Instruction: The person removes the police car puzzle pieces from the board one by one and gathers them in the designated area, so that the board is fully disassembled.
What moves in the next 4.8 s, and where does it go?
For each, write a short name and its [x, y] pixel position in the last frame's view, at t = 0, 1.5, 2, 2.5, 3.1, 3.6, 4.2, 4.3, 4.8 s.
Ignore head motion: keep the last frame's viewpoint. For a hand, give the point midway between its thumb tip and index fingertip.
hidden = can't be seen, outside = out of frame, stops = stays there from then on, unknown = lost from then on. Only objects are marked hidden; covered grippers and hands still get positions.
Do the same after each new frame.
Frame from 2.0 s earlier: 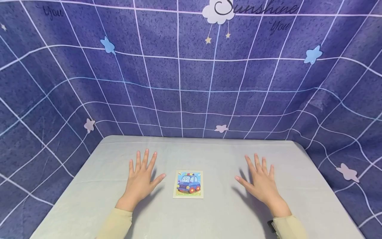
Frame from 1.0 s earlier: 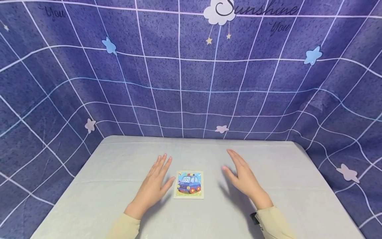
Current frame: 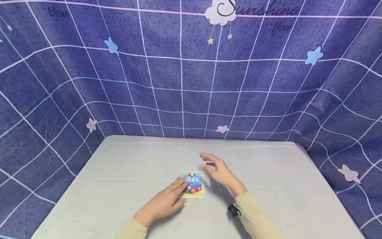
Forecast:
light blue sky corner puzzle piece: [183, 175] [183, 177] [183, 175] [183, 174] [185, 171] [203, 165] [211, 169] stops
right hand: [197, 160] [178, 175] [178, 176] [178, 175] [181, 171] [200, 165] [208, 169] [208, 168] [203, 167]

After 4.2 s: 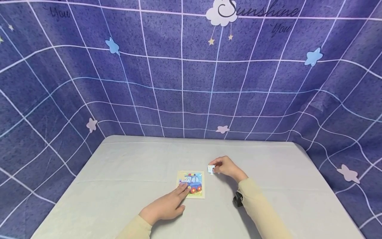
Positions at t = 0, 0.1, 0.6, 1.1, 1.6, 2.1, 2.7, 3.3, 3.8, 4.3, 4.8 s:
siren light puzzle piece: [191, 175] [191, 175] [191, 175] [190, 175] [190, 175] [191, 173] [214, 165] [224, 170] stops
right hand: [208, 169] [208, 168] [203, 167] [184, 176] [184, 178] [186, 173] [210, 164] [221, 168] [219, 167] [198, 170] [191, 177]

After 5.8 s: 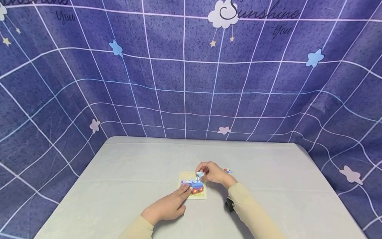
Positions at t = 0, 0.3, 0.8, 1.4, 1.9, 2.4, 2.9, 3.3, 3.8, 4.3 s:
blue sky and car roof corner puzzle piece: [200, 175] [198, 175] [215, 166] [237, 170] stops
right hand: [194, 176] [194, 176] [211, 166] [234, 170] [234, 171] [234, 170] [210, 167] [187, 175] [180, 181] [180, 183]

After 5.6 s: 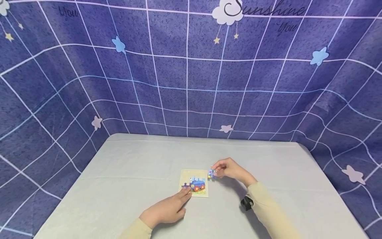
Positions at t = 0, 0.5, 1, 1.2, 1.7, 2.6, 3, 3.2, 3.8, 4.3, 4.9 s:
car hood puzzle piece: [212, 173] [215, 179] stops
car windshield center puzzle piece: [194, 183] [194, 183] [194, 183] [194, 183] [193, 182] [193, 180] [201, 173] [209, 172] [228, 178] [227, 179] hidden
right hand: [209, 173] [213, 179] [210, 176] [202, 176] [192, 180] [191, 179] [199, 171] [207, 169] [226, 176] [226, 178] [202, 177]

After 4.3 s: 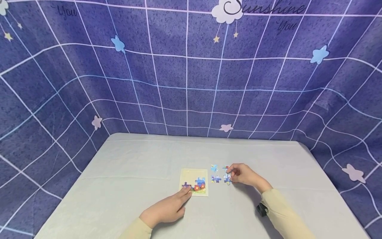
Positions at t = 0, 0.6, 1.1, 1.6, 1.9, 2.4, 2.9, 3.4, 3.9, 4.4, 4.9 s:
blue car side puzzle piece: [201, 182] [201, 182] [201, 181] [201, 180] [203, 178] [231, 171] [239, 179] stops
right hand: [226, 177] [203, 176] [198, 181] [199, 180] [201, 176] [228, 170] [237, 178] [236, 179] [221, 172] [191, 178] [184, 184]

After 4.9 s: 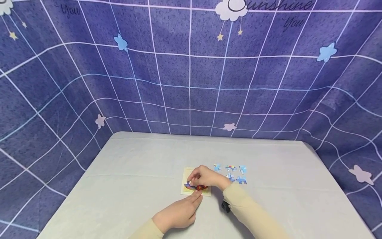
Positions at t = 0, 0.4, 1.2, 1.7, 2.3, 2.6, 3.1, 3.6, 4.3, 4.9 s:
car bumper corner puzzle piece: [188, 187] [188, 187] [196, 178] [216, 186] [219, 190] stops
car wheel and grass edge puzzle piece: [196, 189] [196, 189] [196, 189] [196, 189] [196, 189] [196, 189] [196, 189] [195, 189] [196, 187] [226, 184]
right hand: [186, 183] [186, 183] [194, 174] [215, 182] [217, 188] [216, 185] [197, 181] [192, 185] [194, 183] [224, 181]

